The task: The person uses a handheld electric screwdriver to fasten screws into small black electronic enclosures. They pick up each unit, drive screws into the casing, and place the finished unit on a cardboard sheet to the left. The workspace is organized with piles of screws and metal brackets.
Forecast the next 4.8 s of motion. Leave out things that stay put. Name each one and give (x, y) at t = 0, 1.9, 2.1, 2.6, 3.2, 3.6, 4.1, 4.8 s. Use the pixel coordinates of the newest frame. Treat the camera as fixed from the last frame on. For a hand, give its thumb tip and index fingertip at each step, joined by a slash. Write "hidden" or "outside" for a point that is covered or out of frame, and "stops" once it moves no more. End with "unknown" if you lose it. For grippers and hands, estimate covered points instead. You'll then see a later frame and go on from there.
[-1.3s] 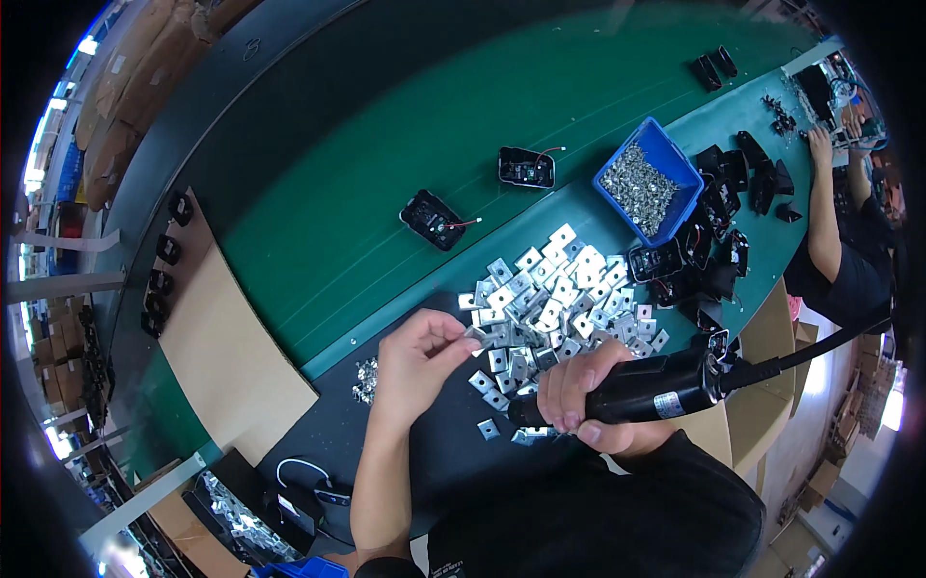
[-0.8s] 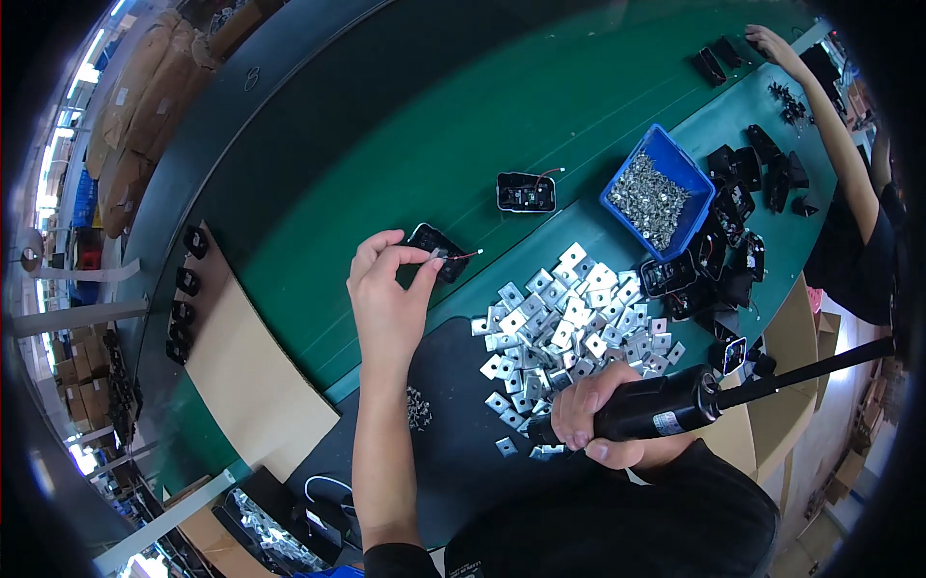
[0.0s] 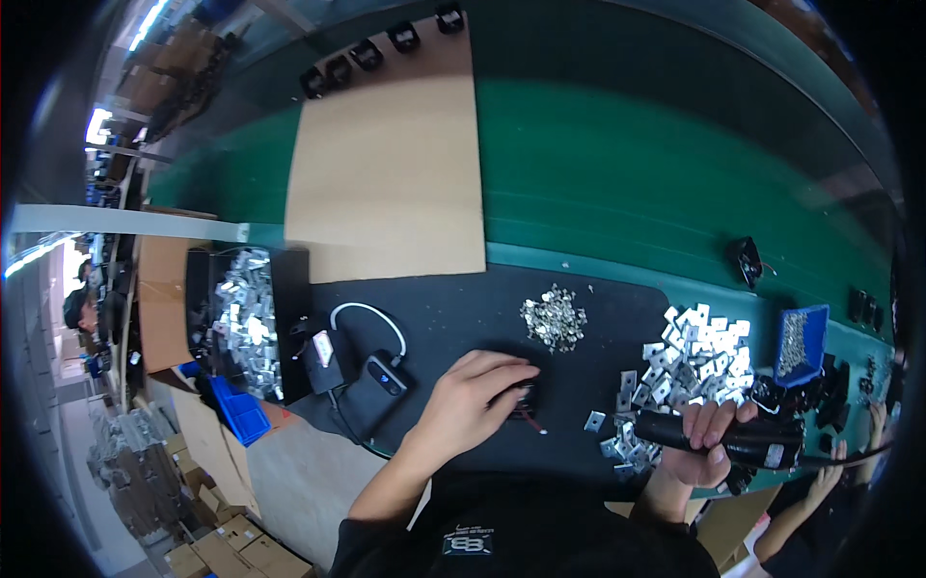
black electric screwdriver: (719, 436) (691, 446) (685, 448) (663, 451) (668, 451) (663, 452) (637, 440) (618, 422)
black enclosure with wires: (518, 400) (527, 380) (527, 380) (527, 380) (527, 380) (527, 380) (531, 395) (529, 393)
left hand: (523, 389)/(535, 367) (556, 414)/(556, 394) (551, 419)/(548, 403) (542, 421)/(541, 405) (545, 420)/(540, 407) (544, 423)/(540, 399) (535, 421)/(532, 359) (536, 417)/(535, 354)
right hand: (719, 452)/(745, 414) (713, 487)/(764, 414) (712, 488)/(761, 414) (680, 496)/(736, 420) (683, 498)/(739, 425) (668, 497)/(728, 424) (602, 458)/(660, 407) (564, 429)/(603, 399)

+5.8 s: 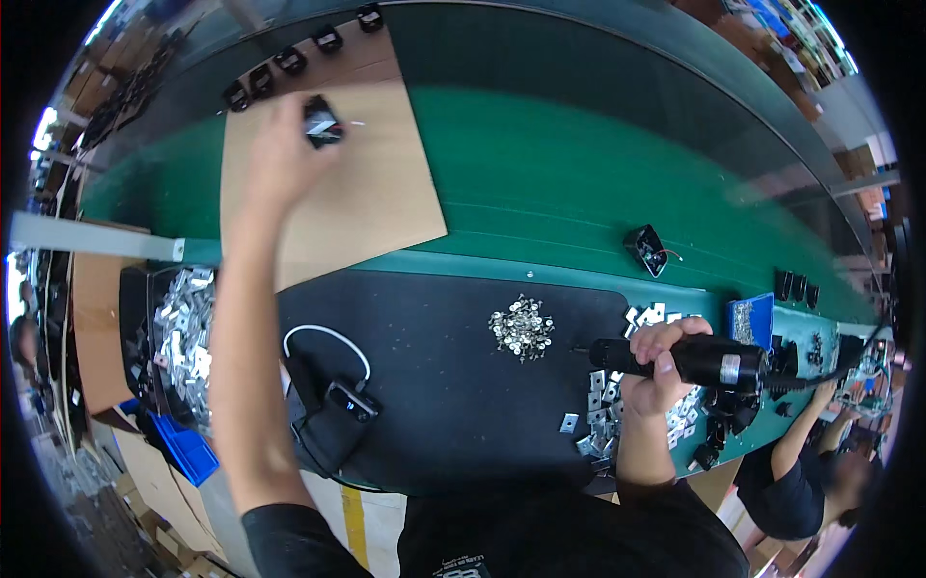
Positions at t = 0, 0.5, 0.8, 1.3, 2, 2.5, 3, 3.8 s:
black electric screwdriver: (677, 358) (679, 356) (708, 361) (747, 401) (645, 234) (763, 325) (750, 370) (739, 364)
black enclosure with wires: (321, 123) (244, 135) (241, 136) stops
black enclosure with wires: (647, 250) (647, 250) (647, 250) (647, 250) (647, 250) (647, 250) (647, 250) (546, 339)
left hand: (326, 143)/(306, 97) (247, 153)/(238, 109) (324, 148)/(337, 97) (583, 392)/(602, 381) (565, 434)/(561, 427) (554, 344)/(552, 337) (605, 254)/(598, 246) (504, 336)/(511, 309)
right hand: (663, 356)/(689, 318) (653, 360)/(684, 325) (686, 364)/(710, 324) (744, 403)/(769, 368) (594, 234)/(616, 192) (758, 321)/(774, 273) (744, 379)/(753, 344) (742, 379)/(749, 335)

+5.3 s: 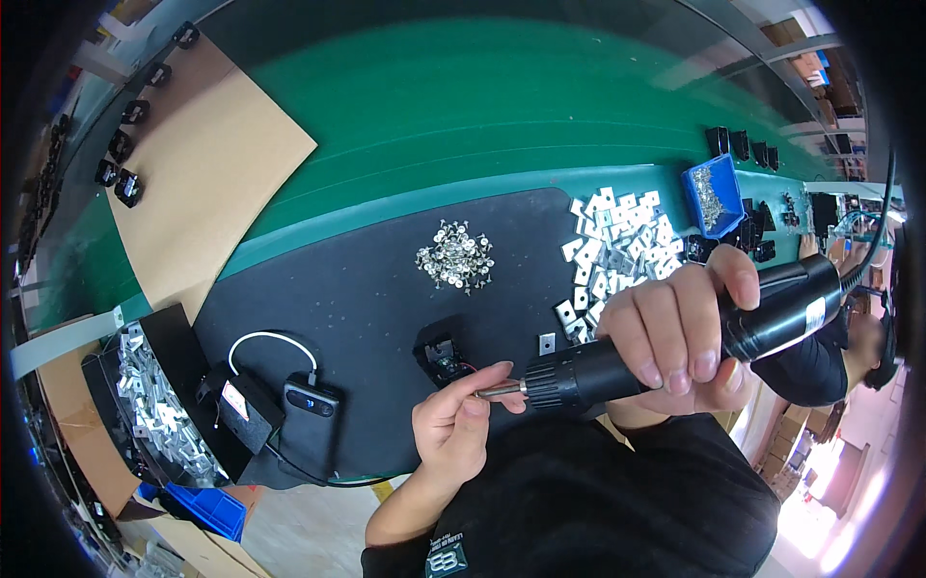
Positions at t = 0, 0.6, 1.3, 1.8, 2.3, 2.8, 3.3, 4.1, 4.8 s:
black electric screwdriver: (680, 341) (610, 332) (586, 333) (590, 299) (628, 264) (621, 236) (619, 430) (696, 350) (712, 253)
black enclosure with wires: (441, 354) (451, 365) (456, 356) (456, 350) (181, 115) (150, 153) (140, 157) stops
black enclosure with wires: hidden hidden hidden hidden hidden (711, 255) (711, 255) (713, 244) (417, 353)
left hand: (472, 404)/(497, 361) (462, 388)/(434, 326) (472, 373)/(446, 312) (473, 370)/(443, 307) (189, 129)/(161, 102) (158, 154)/(135, 123) (660, 248)/(669, 228) (695, 264)/(701, 253) (450, 360)/(390, 321)
right hand: (734, 381)/(751, 283) (568, 371)/(595, 291) (525, 371)/(559, 321) (554, 336)/(577, 268) (579, 270)/(613, 221) (566, 253)/(584, 202) (617, 478)/(611, 428) (674, 410)/(673, 364) (693, 250)/(707, 204)

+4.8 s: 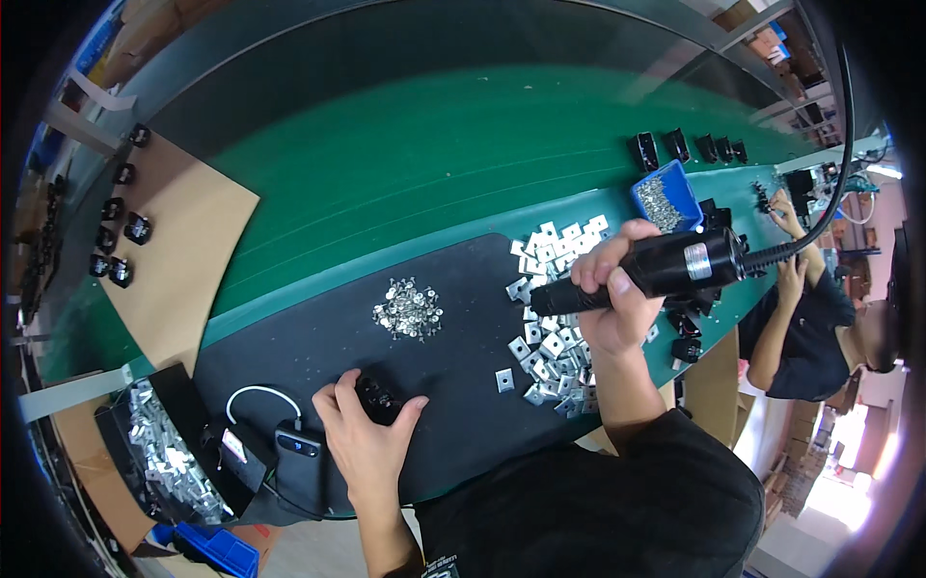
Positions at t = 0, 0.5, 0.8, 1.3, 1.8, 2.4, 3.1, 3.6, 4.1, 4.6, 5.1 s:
black electric screwdriver: (639, 272) (639, 273) (583, 274) (516, 244) (554, 294) (513, 337) (510, 359) (482, 350) (454, 359) (449, 369) (448, 366)
square metal bracket: hidden hidden hidden (405, 434) (380, 394) (374, 389) (374, 389) (374, 389) (386, 386) stops
small silver screw: hidden hidden hidden hidden (409, 341) (371, 395) (390, 413) (359, 396) hidden hidden hidden
left hand: (413, 402)/(355, 371) (511, 368)/(516, 346) (502, 373)/(506, 359) (408, 435)/(390, 433) (379, 407)/(365, 400) (380, 411)/(352, 390) (423, 422)/(409, 406) (422, 424)/(359, 372) (421, 409)/(379, 361) stops
right hand: (615, 274)/(631, 223) (636, 272)/(654, 217) (567, 281)/(588, 217) (489, 240)/(516, 180) (593, 297)/(589, 202) (552, 369)/(542, 259) (555, 402)/(545, 277) (500, 389)/(495, 297) (431, 397)/(430, 315) (418, 412)/(428, 357) (438, 407)/(437, 338)

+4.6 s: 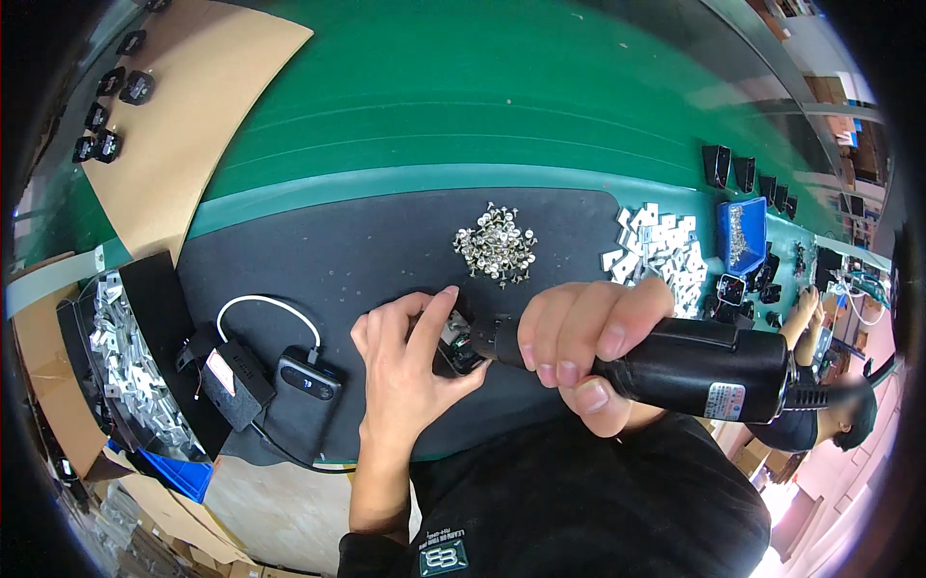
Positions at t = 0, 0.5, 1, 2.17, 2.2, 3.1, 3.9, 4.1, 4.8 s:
black electric screwdriver: (634, 358) (633, 354) (632, 350) (626, 348) (625, 349) (627, 334) (613, 352) (613, 362) (715, 355)
black enclosure with wires: (457, 344) (456, 343) (457, 344) (460, 344) (460, 344) (462, 344) (461, 347) (460, 349) (436, 310)
left hand: (477, 360)/(452, 294) (478, 359)/(455, 295) (477, 360)/(454, 295) (476, 364)/(452, 295) (475, 364)/(452, 294) (478, 363)/(452, 294) (470, 364)/(452, 294) (470, 364)/(455, 296) (445, 320)/(410, 246)
right hand: (560, 398)/(617, 338) (588, 395)/(642, 319) (591, 389)/(641, 309) (592, 381)/(644, 300) (590, 382)/(644, 303) (612, 376)/(656, 292) (589, 401)/(637, 330) (573, 410)/(615, 356) (711, 385)/(742, 311)

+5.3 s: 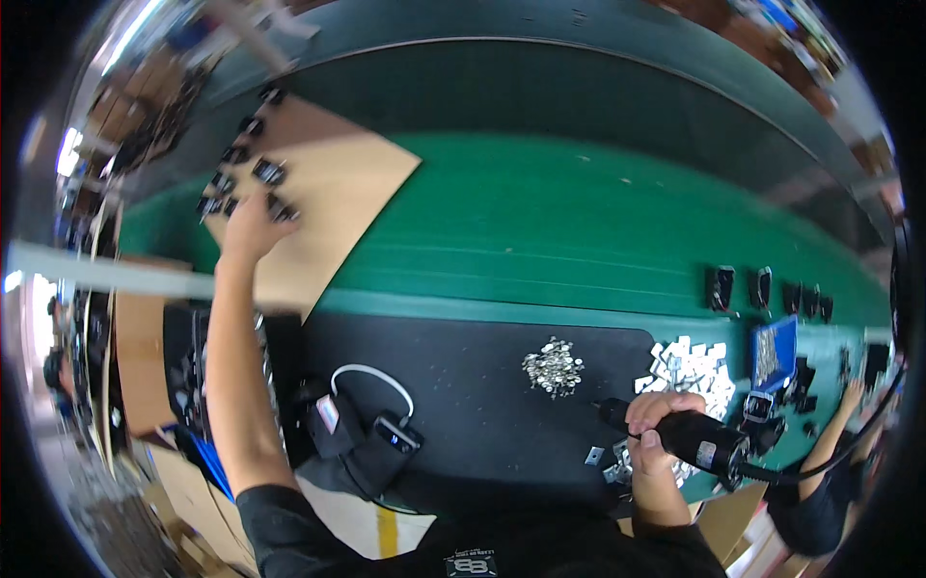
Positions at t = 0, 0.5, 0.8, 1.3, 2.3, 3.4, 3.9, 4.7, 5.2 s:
black electric screwdriver: (676, 432) (694, 416) (676, 398) (627, 528) (711, 396) (719, 438) (711, 438) (705, 458) (694, 474)
black enclosure with wires: (281, 210) (278, 140) hidden hidden (293, 191) stops
black enclosure with wires: hidden hidden (733, 423) (733, 423) (504, 440) (526, 445) stops
square metal bracket: hidden hidden hidden hidden hidden (524, 463) (515, 443) (531, 429) (531, 429)
small silver screw: hidden hidden hidden hidden hidden (613, 420) (607, 429) (582, 462) (565, 483)
left hand: (295, 223)/(271, 191) (295, 147)/(274, 121) (343, 122)/(326, 90) (722, 437)/(736, 426) (520, 461)/(506, 447) (519, 467)/(517, 462) (512, 444)/(508, 437) (558, 459)/(562, 448) (545, 489)/(543, 480)
right hand: (641, 430)/(680, 400) (646, 412)/(671, 381) (636, 431)/(647, 383) (614, 563)/(618, 527) (688, 392)/(711, 351) (730, 445)/(754, 391) (716, 446)/(738, 390) (714, 483)/(737, 420) (724, 501)/(745, 446)

